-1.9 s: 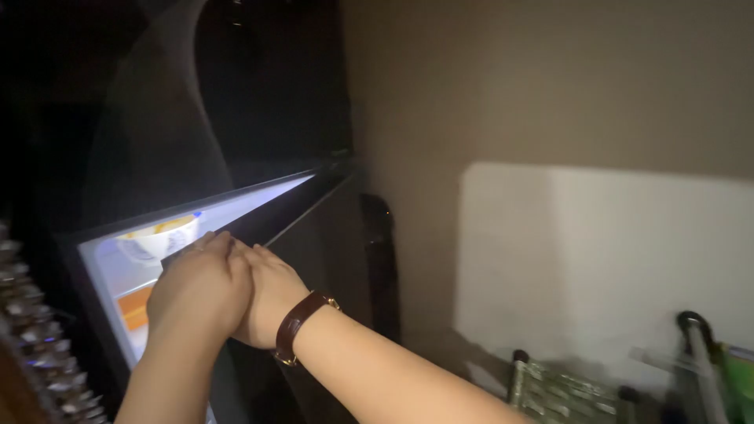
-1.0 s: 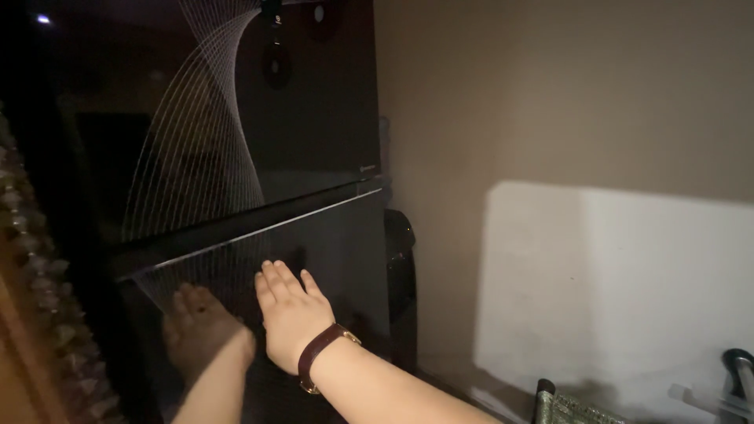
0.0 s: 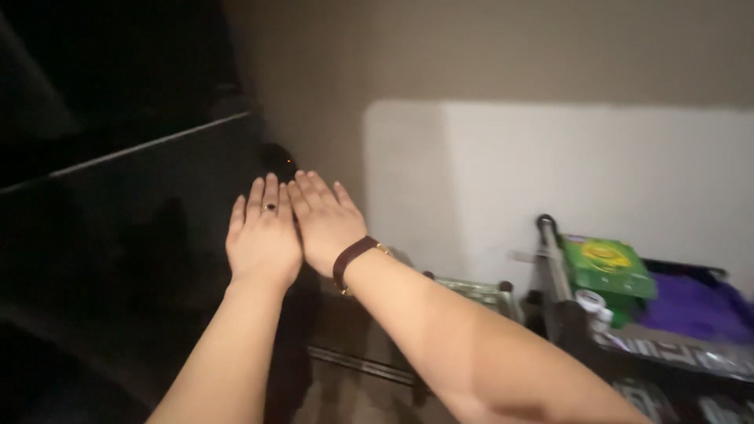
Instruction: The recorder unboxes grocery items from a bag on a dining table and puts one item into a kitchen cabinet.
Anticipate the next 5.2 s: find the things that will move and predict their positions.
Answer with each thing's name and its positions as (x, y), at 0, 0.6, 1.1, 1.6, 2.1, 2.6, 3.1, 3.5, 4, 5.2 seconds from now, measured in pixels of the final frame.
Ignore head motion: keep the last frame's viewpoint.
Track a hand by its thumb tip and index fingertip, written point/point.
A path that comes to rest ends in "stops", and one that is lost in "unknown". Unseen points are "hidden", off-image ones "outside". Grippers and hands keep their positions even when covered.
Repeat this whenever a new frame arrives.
left hand: (285, 218)/(278, 181) (493, 233)/(492, 196) (599, 230)/(604, 193) (680, 252)/(699, 219) outside outside outside outside outside unknown
right hand: (301, 221)/(293, 182) (506, 242)/(507, 198) (610, 239)/(622, 195) (699, 262)/(719, 223) outside outside outside outside outside unknown

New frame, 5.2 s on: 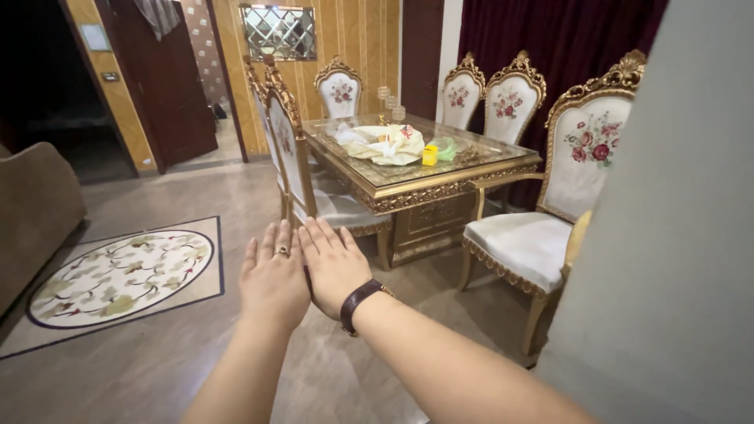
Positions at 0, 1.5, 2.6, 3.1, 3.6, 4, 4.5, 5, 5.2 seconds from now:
left hand: (297, 264)/(293, 229) (338, 173)/(341, 156) (372, 149)/(373, 139) (363, 140)/(365, 128) (374, 135)/(375, 125) (377, 132)/(377, 122) (374, 134)/(375, 125) (375, 131)/(378, 123) (380, 134)/(383, 128)
right hand: (311, 265)/(304, 228) (347, 178)/(346, 156) (378, 154)/(377, 136) (368, 144)/(369, 128) (379, 137)/(379, 124) (381, 134)/(381, 121) (379, 135)/(379, 123) (378, 131)/(379, 121) (383, 135)/(384, 125)

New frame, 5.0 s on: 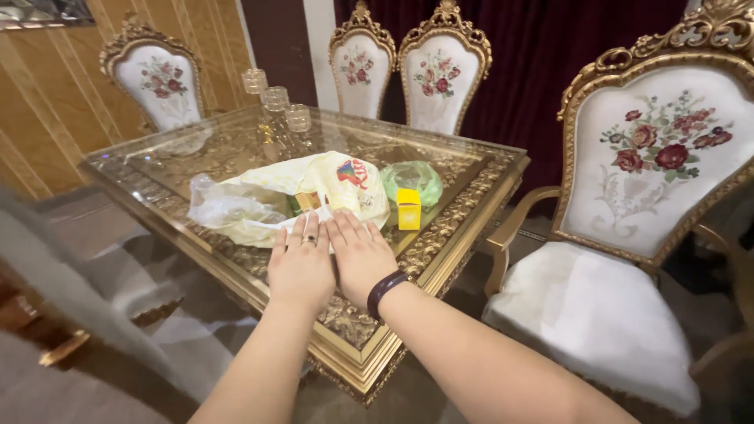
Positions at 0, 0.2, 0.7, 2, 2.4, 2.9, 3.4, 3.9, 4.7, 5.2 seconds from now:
flat orange carton: (307, 201) (307, 201) (307, 201) (307, 201) (307, 201) (307, 201) (307, 201) (315, 189) (306, 189) (294, 188)
left hand: (324, 252)/(319, 220) (331, 245)/(328, 217) (330, 230)/(326, 210) (316, 218)/(314, 201) (316, 232)/(313, 216) (307, 220)/(311, 206) (312, 218)/(308, 218) (316, 191)/(311, 185) (306, 190)/(297, 188) (300, 194)/(298, 186)
right hand: (338, 258)/(330, 221) (344, 249)/(337, 216) (341, 232)/(334, 207) (320, 218)/(320, 199) (325, 232)/(325, 214) (319, 217)/(325, 213) (302, 186)/(301, 176) (318, 186)/(322, 185) (330, 175)/(332, 170) (293, 174)/(289, 167)

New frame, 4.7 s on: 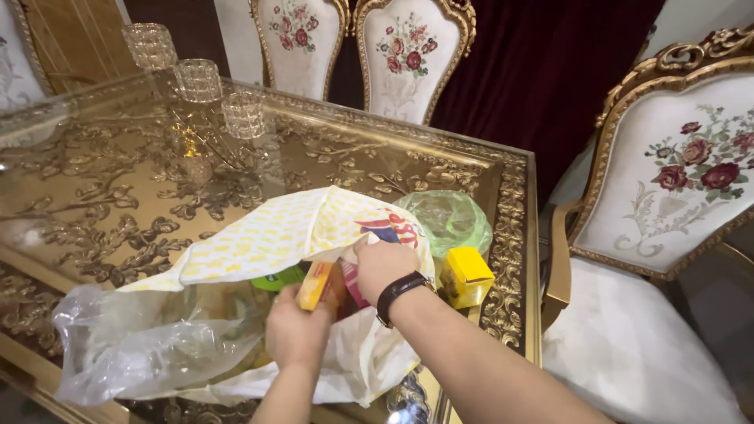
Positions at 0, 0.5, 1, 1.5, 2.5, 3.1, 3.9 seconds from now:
flat orange carton: (320, 286) (310, 301) (312, 313) (358, 308) (487, 400) (507, 383) (507, 383)
left hand: (327, 296)/(303, 288) (319, 308)/(307, 285) (312, 328)/(304, 294) (364, 320)/(350, 282) (464, 418)/(466, 353) (383, 368)/(331, 320) (365, 360)/(356, 332)
right hand: (370, 262)/(365, 246) (319, 291)/(304, 273) (341, 322)/(330, 301) (364, 341)/(381, 310) (508, 403)/(505, 388) (427, 380)/(424, 329) (342, 319)/(347, 294)

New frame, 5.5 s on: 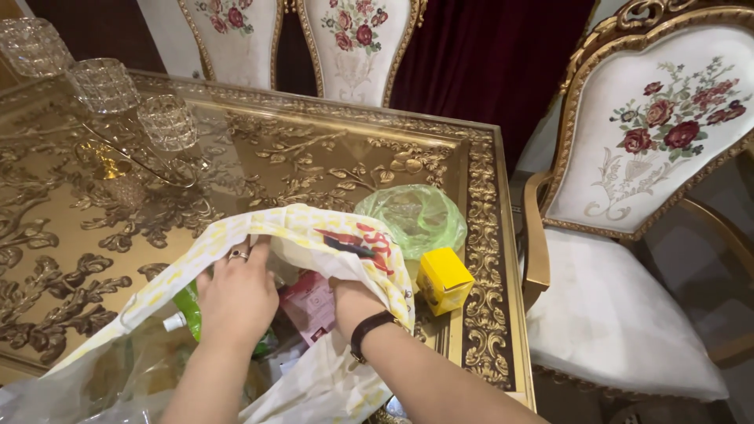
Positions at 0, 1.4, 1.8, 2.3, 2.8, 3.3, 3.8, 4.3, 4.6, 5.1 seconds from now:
white and yellow patterned shopping bag: (271, 277) (269, 290) (271, 288) (269, 288) (264, 290) (252, 302) stops
dark green spice box: hidden hidden hidden hidden (308, 311) (313, 328) (305, 341) (335, 340) (346, 373) outside
left hand: (268, 277)/(262, 233) (256, 281)/(260, 252) (258, 288)/(262, 262) (258, 295)/(263, 273) (291, 338)/(291, 293) (280, 348)/(280, 317) (274, 371)/(281, 329) (327, 368)/(315, 323) (358, 397)/(340, 350) outside
right hand: (331, 297)/(328, 268) (326, 265)/(326, 255) (328, 262)/(332, 250) (317, 283)/(321, 268) (319, 332)/(303, 297) (338, 355)/(336, 320) (340, 362)/(332, 333) (376, 367)/(369, 337) (395, 398)/(383, 366) outside

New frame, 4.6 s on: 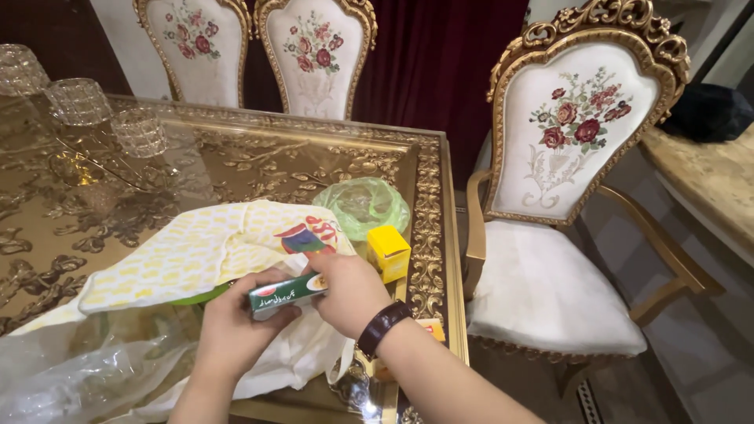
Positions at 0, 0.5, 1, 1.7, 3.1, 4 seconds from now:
white and yellow patterned shopping bag: (212, 271) (212, 271) (212, 271) (212, 271) (227, 284) (229, 282)
dark green spice box: (287, 296) (303, 345) (314, 400) (308, 376) (318, 395) (318, 395)
left hand: (296, 311)/(282, 279) (303, 371)/(287, 341) outside/(306, 390) (311, 403)/(302, 350) (256, 364)/(258, 351) (262, 344)/(256, 339)
right hand: (319, 300)/(310, 278) (339, 353)/(328, 332) (358, 394)/(339, 377) (325, 394)/(313, 353) (259, 347)/(248, 330) (290, 311)/(286, 311)

